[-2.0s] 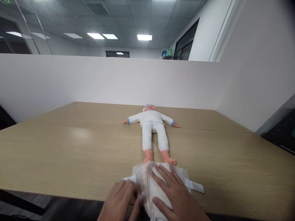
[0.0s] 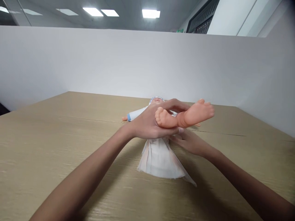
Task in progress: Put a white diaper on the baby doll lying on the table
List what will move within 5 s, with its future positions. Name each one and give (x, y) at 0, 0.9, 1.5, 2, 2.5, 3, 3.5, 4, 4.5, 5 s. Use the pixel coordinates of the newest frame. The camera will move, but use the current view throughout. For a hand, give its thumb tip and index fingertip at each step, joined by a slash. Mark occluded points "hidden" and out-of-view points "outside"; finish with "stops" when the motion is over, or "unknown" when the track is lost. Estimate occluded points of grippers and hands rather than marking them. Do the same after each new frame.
baby doll in white outfit: (156, 120) (162, 125) (163, 125) (163, 125) (161, 122) (163, 136) stops
white diaper: (159, 157) (164, 156) (164, 156) (168, 144) (162, 126) (165, 144) (166, 148) (164, 148) (167, 150) (169, 152)
left hand: (185, 135)/(195, 115) (133, 162)/(155, 157) (155, 179)/(154, 157) (157, 140)/(156, 141) (159, 112)/(156, 115) (154, 125)/(150, 124) (186, 140)/(180, 134) (185, 144)/(180, 133) (185, 146)/(179, 132) (183, 145)/(180, 126)
right hand: (168, 132)/(164, 131) (192, 165)/(180, 163) (185, 177)/(176, 158) (183, 142)/(180, 145) unknown

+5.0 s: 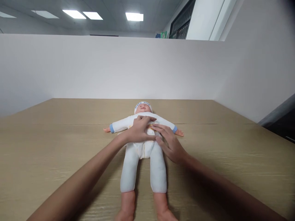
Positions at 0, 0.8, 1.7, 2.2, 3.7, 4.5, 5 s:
left hand: (159, 137)/(157, 122) (118, 137)/(111, 144) (130, 127)/(128, 124) (141, 163)/(135, 164) (141, 155)/(132, 144) (139, 149)/(139, 149) (139, 150)/(135, 151)
right hand: (157, 138)/(151, 129) (130, 132)/(137, 132) (143, 127)/(143, 126) (154, 163)/(154, 163) (154, 153)/(156, 151) (151, 153)/(153, 154) (153, 151)/(155, 151)

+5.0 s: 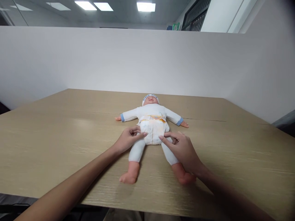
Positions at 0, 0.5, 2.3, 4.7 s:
baby doll in white outfit: (152, 122) (153, 123) outside hidden
white diaper: (153, 130) (153, 130) outside hidden
left hand: (148, 134)/(144, 136) (134, 123)/(134, 118) outside unknown
right hand: (161, 136)/(162, 138) (171, 126)/(171, 119) outside unknown

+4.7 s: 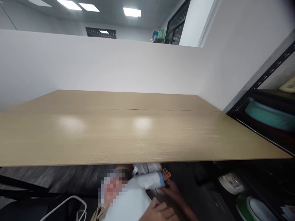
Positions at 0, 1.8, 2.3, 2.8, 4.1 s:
baby doll in white outfit: hidden (132, 201) (117, 216) (151, 211) (141, 123)

